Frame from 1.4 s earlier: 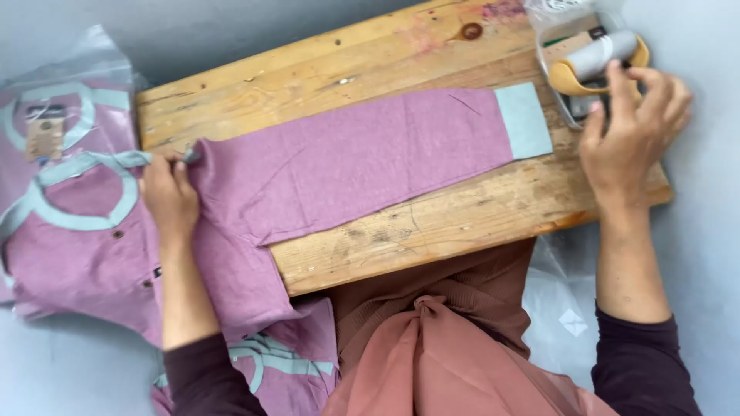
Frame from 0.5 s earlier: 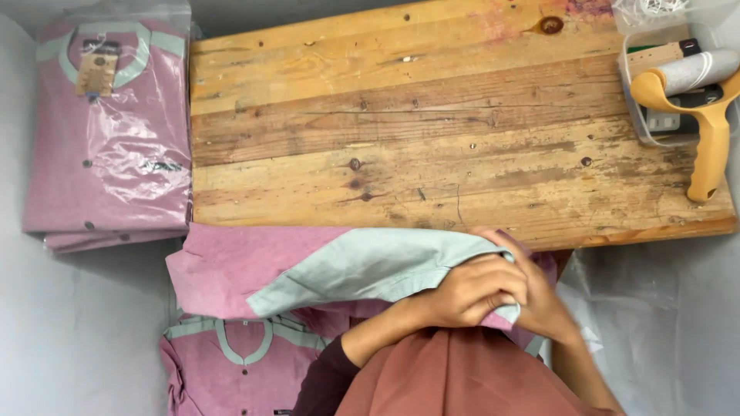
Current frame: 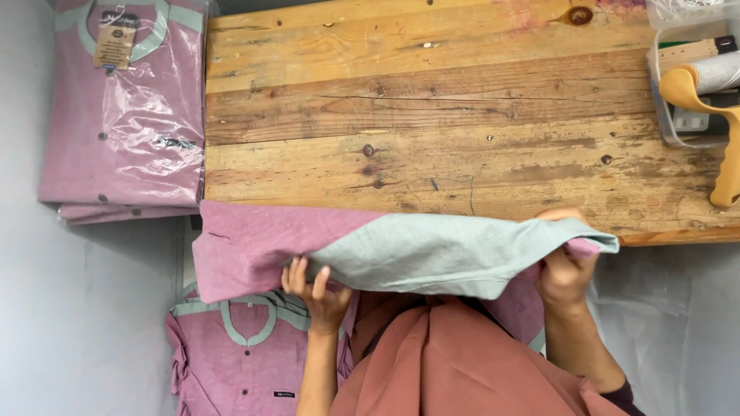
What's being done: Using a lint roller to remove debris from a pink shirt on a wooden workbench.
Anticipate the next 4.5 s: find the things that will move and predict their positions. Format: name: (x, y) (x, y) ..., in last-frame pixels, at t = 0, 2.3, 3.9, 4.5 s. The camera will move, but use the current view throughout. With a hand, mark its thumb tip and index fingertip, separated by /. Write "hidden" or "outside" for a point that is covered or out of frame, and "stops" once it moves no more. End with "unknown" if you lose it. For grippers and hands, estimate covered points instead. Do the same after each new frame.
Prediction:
pink long-sleeved shirt with mint trim: (370, 254) (559, 171) (505, 139) (454, 148)
yellow-handled lint roller: (717, 102) (717, 102) (541, 22) (226, 130)
left hand: (349, 269)/(327, 272) (236, 100)/(210, 75) (188, 105)/(192, 92) (106, 135)/(123, 117)

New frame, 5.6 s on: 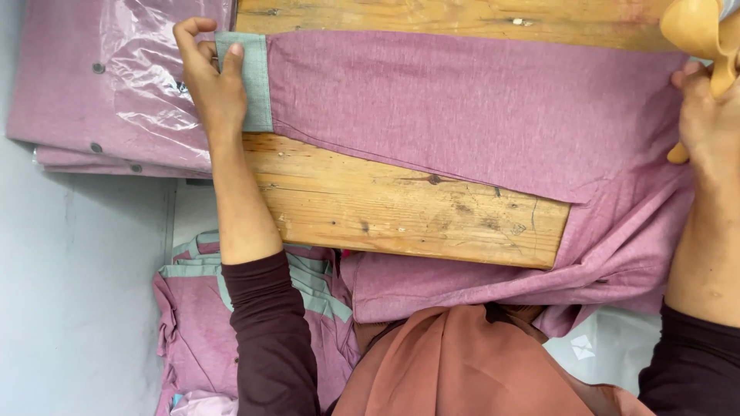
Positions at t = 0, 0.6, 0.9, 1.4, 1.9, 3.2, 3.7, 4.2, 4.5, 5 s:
pink long-sleeved shirt with mint trim: (590, 168) (595, 152) (602, 164) (641, 180) (637, 186) (648, 182) (634, 206) (645, 198) (639, 204) (632, 203)
yellow-handled lint roller: (708, 46) (370, 50) (382, 92) (338, 56) (640, 110) (436, 130) (503, 77) (727, 103) (551, 57) (706, 149)
left hand: (237, 50)/(217, 28) (245, 48)/(229, 31) (242, 52)/(225, 34) (243, 50)/(229, 32) (243, 49)/(228, 31) (240, 50)/(232, 34) (227, 51)/(219, 41) (216, 55)/(208, 42) stops
right hand: (695, 69)/(688, 71) (407, 65)/(415, 48) (407, 110)/(410, 89) (375, 65)/(366, 59) (670, 117)/(667, 90) (468, 146)/(455, 121) (539, 91)/(530, 64) outside (589, 73)/(587, 46) (703, 212)/(722, 170)

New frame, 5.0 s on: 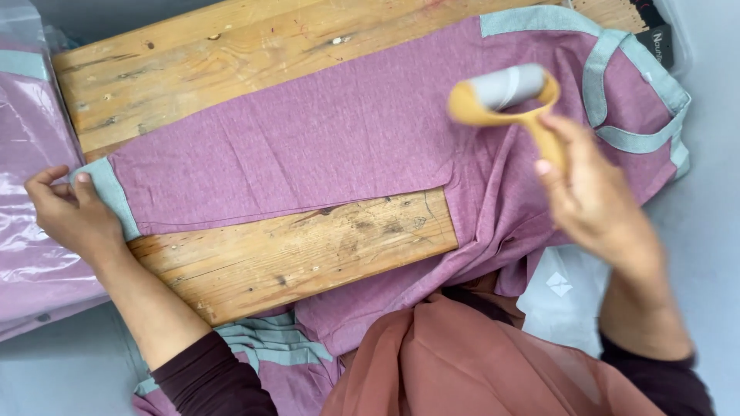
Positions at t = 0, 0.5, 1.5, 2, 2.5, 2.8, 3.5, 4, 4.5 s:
pink long-sleeved shirt with mint trim: (491, 168) (476, 211) (492, 123) (503, 157) (496, 214) (479, 148) (481, 152) (474, 160) (481, 146)
yellow-handled lint roller: (512, 106) (462, 89) (487, 184) (424, 124) (380, 181) (269, 185) (181, 186) (395, 124) (132, 153)
left hand: (79, 178)/(63, 172) (81, 179)/(67, 173) (78, 179)/(67, 173) (78, 179)/(67, 173) (77, 197)/(52, 174) (69, 198)/(42, 173) (61, 195)/(33, 173) (58, 194)/(26, 173) (65, 194)/(34, 173)
right hand: (539, 158)/(545, 112) (470, 142)/(469, 106) (512, 238)/(501, 197) (441, 181)/(429, 141) (418, 194)/(394, 172) (307, 182)/(288, 170) (208, 177)/(190, 169) (427, 120)/(403, 105) (164, 140)/(140, 138)

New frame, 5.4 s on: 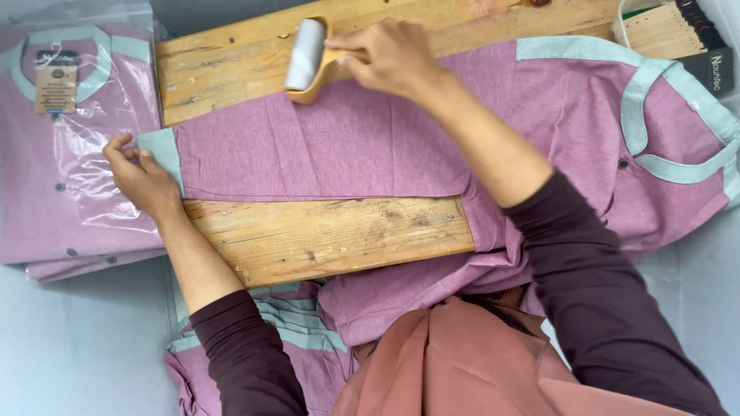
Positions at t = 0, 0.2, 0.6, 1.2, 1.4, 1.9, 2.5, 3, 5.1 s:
pink long-sleeved shirt with mint trim: (486, 196) (510, 185) (515, 180) (496, 206) (516, 174) (523, 169) (522, 187) (520, 199) (342, 348)
yellow-handled lint roller: (318, 58) (370, 62) (441, 110) (287, 119) (449, 95) (310, 171) (517, 120) (470, 107) outside
right hand: (347, 55)/(331, 43) (402, 65)/(386, 51) (480, 109)/(458, 92) (329, 118)/(311, 110) (500, 100)/(480, 81) (338, 180)/(318, 165) (547, 137)/(536, 118) (498, 126)/(486, 107) (440, 293)/(429, 283)

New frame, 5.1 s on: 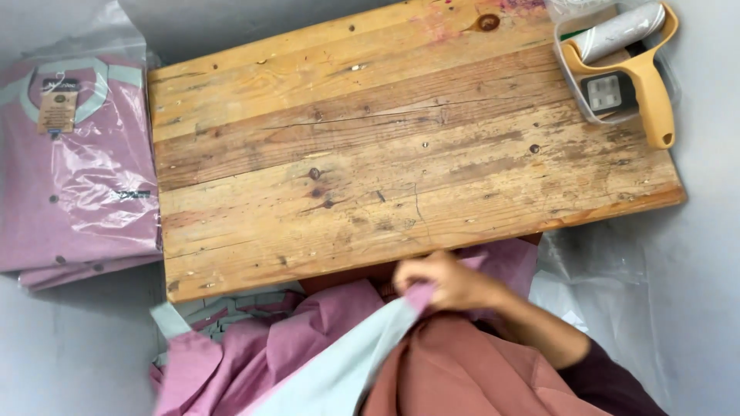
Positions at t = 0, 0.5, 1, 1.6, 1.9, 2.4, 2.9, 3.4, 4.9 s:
pink long-sleeved shirt with mint trim: (318, 352) (342, 280) (373, 185) (382, 196) (385, 210) (386, 210) (384, 206) (388, 197) (372, 200)
yellow-handled lint roller: (630, 58) (630, 58) (630, 58) (630, 58) (630, 58) (630, 58) (630, 58) (630, 58) (195, 89)

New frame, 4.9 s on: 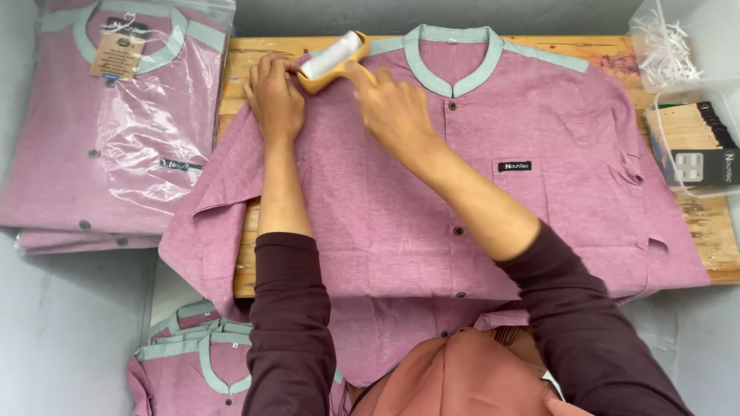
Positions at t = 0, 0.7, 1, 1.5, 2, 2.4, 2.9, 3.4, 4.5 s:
yellow-handled lint roller: (338, 65) (380, 38) (418, 104) (346, 50) (500, 146) (546, 55) (643, 197) (635, 50) (637, 136)
right hand: (364, 96)/(355, 69) (396, 67)/(390, 41) (450, 141)/(439, 107) (372, 85)/(364, 56) (537, 179)/(518, 147) (543, 81)/(544, 52) (639, 249)/(635, 207) (581, 93)/(578, 64) (605, 189)/(595, 154)

